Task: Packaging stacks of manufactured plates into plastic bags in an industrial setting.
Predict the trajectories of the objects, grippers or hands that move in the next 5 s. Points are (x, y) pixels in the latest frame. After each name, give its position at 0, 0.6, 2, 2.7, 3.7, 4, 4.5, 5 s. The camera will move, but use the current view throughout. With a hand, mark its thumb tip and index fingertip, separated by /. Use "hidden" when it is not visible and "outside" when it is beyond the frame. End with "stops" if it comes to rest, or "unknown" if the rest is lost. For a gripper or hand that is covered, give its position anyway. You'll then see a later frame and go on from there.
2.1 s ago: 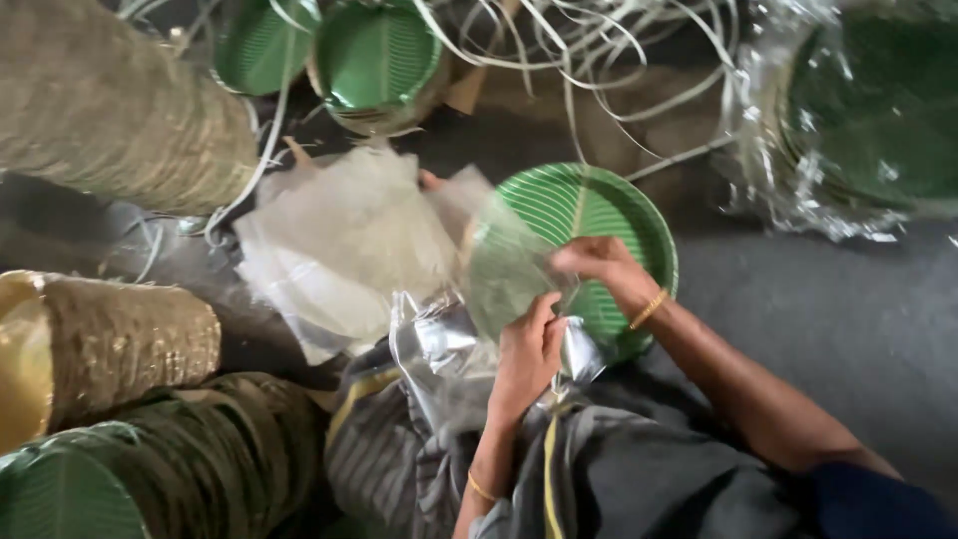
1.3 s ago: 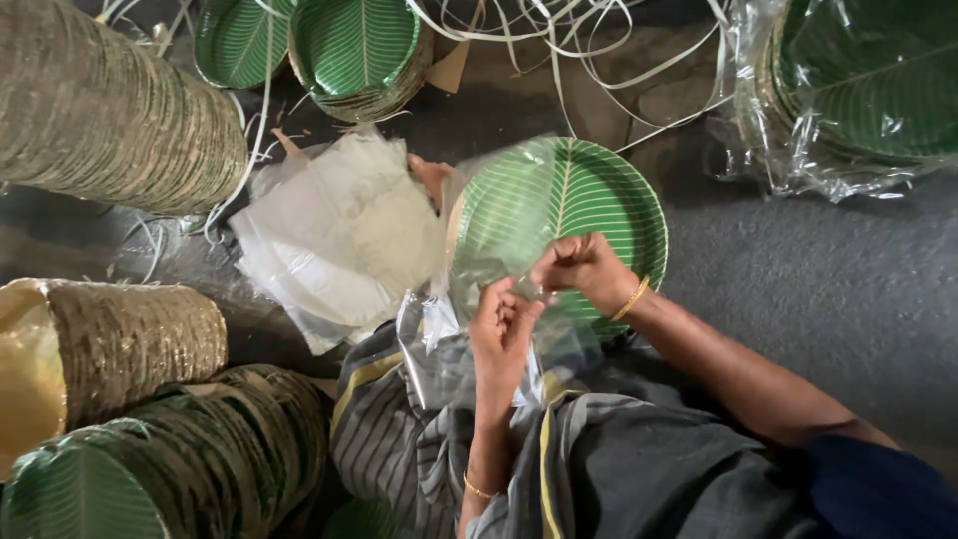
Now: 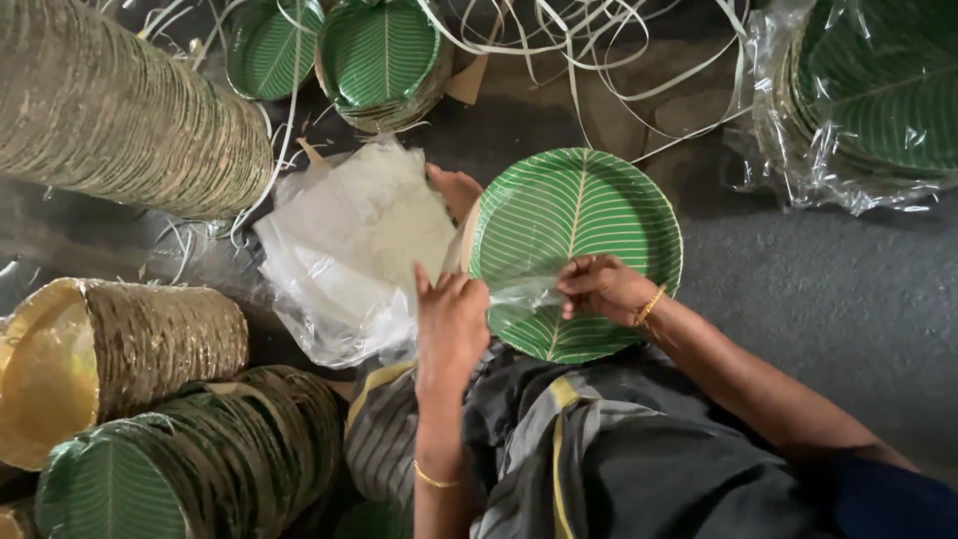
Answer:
clear plastic bag: (501, 292) (473, 339) (384, 437) (446, 267) (508, 163) (510, 189) (516, 207) (525, 228)
stack of green leaf-print plates: (573, 255) (573, 255) (573, 255) (573, 255) (573, 255) (573, 255) (573, 255) (517, 273)
left hand: (476, 311)/(474, 286) (546, 352)/(544, 336) (462, 325)/(430, 308) (401, 332)/(406, 322) (450, 257)/(445, 239) (437, 277)/(443, 273) (460, 284)/(445, 299) (474, 339)/(453, 345)
right hand: (563, 284)/(562, 279) (546, 278)/(542, 276) (492, 341)/(469, 274) (524, 196)/(529, 198) (592, 179)/(589, 168) (602, 196)/(588, 187) (611, 200)/(571, 175) (625, 224)/(622, 217)

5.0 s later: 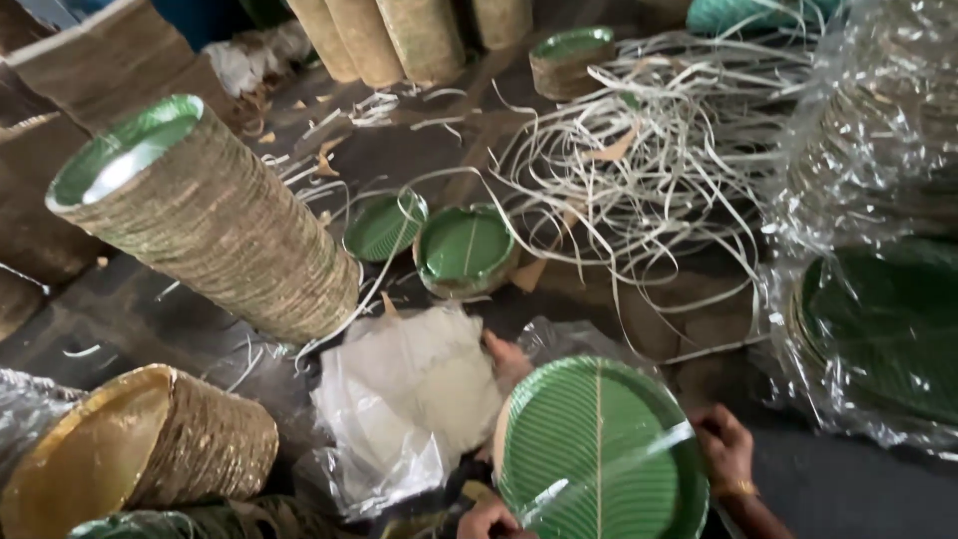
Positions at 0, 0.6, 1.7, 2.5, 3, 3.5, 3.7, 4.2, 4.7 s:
clear plastic bag: (599, 412) (623, 387) (915, 389) hidden hidden hidden hidden hidden hidden
stack of green leaf-print plates: (599, 457) (616, 390) (916, 374) hidden hidden hidden hidden hidden hidden
left hand: (533, 516)/(510, 515) (493, 374)/(486, 400) (526, 523)/(525, 516) outside outside outside outside outside outside
right hand: (700, 433)/(697, 425) (761, 352)/(761, 350) (918, 415)/(895, 407) (566, 516)/(553, 518) (547, 436)/(534, 432) (499, 466)/(478, 467) (541, 426)/(525, 430) (534, 428)/(524, 426) outside

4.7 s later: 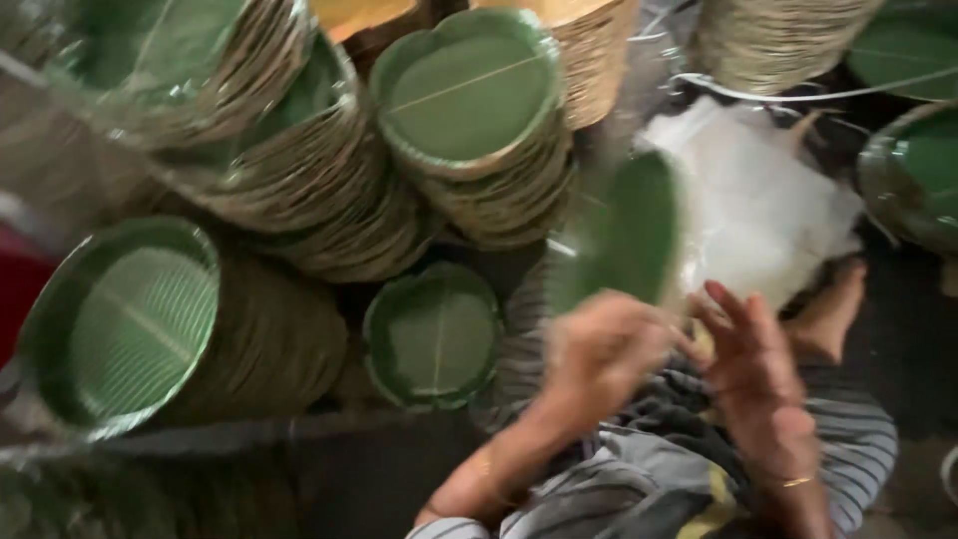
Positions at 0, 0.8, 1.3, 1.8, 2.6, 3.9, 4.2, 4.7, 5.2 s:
bunch of round green plates: (617, 247) (759, 343) (699, 324) (700, 253) (719, 324) (861, 407) (905, 421) (908, 425) (901, 436)
small stack of crimped green plates: (434, 335) (434, 335) (434, 335) (434, 335) (428, 300) (862, 402) (884, 414) (888, 421) (879, 430)
left hand: (637, 331)/(635, 323) (579, 369)/(592, 362) (535, 285)/(544, 280) (547, 284)/(546, 248) (446, 386)/(449, 371) (800, 478)/(789, 466) (845, 497)/(894, 433) (877, 493)/(889, 415) (854, 523)/(920, 467)
right hand: (764, 389)/(739, 303) (874, 420)/(911, 383) (736, 398)/(770, 361) (782, 327)/(787, 287) (774, 409)/(776, 394) (888, 494)/(914, 473) (922, 495)/outside (906, 520)/(910, 517) (906, 525)/(898, 525)

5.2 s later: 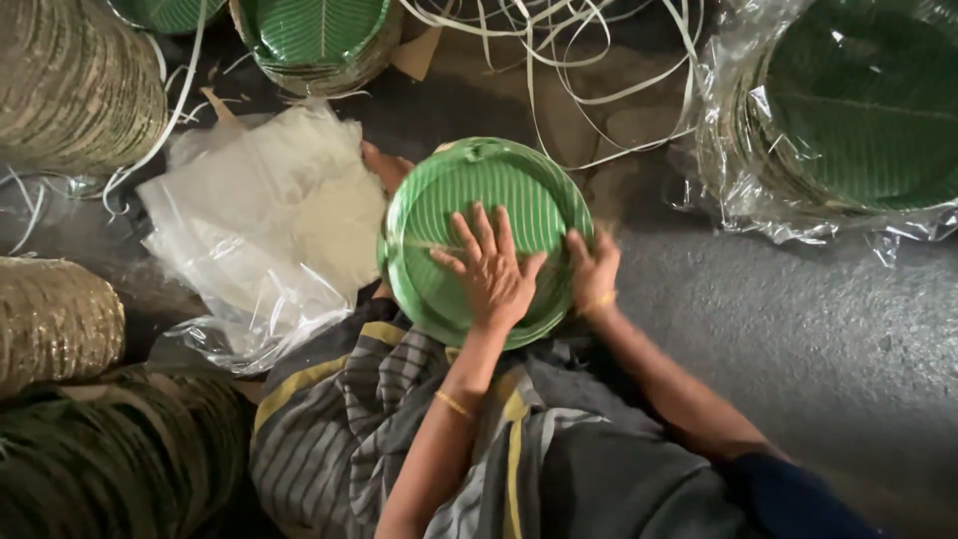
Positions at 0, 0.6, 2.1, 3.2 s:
bunch of round green plates: (485, 247) (478, 253) (484, 261) (485, 273)
small stack of crimped green plates: (486, 240) (481, 247) (487, 257) (489, 267)
left hand: (557, 279)/(524, 216) (567, 282)/(526, 213) (553, 300)/(531, 238) (557, 304)/(525, 236)
right hand: (570, 230)/(570, 233) (560, 215)/(572, 225) (563, 218)/(575, 231) (564, 223)/(573, 213)

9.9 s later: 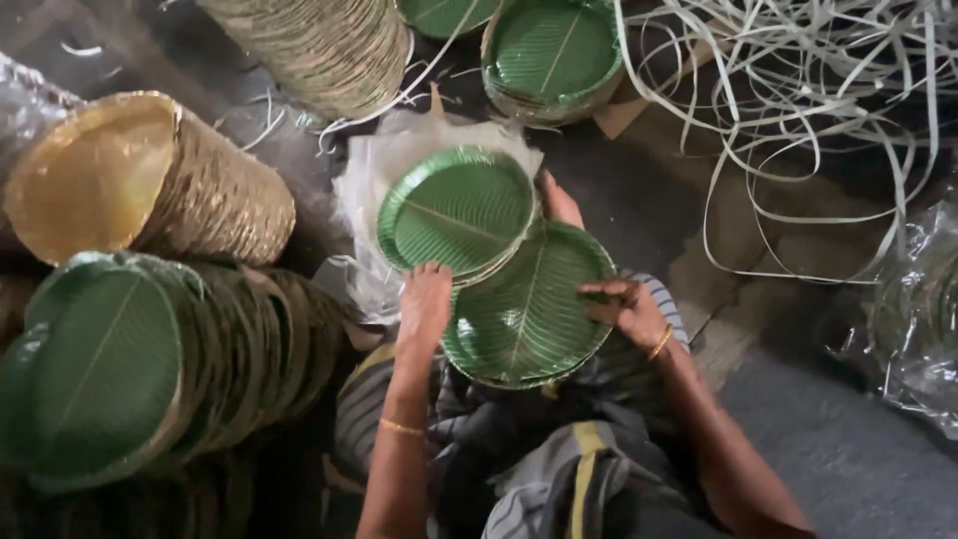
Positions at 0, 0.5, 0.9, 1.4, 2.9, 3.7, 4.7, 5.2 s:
bunch of round green plates: (527, 307) (523, 317) (498, 342) (544, 294) (506, 281) stops
small stack of crimped green plates: (457, 214) (470, 212) (540, 285) (481, 304) (460, 319) stops
left hand: (446, 283)/(444, 273) (483, 304)/(487, 292) (586, 400)/(579, 395) (555, 392)/(543, 357) (501, 384)/(494, 367) (431, 398)/(420, 364) (504, 383)/(489, 348) (508, 381)/(492, 351)
right hand: (589, 308)/(580, 288) (585, 320)/(576, 297) (624, 313)/(612, 285) (562, 325)/(544, 297) (505, 340)/(503, 296) (514, 342)/(507, 297) (508, 370)/(502, 303) (511, 369)/(501, 313)

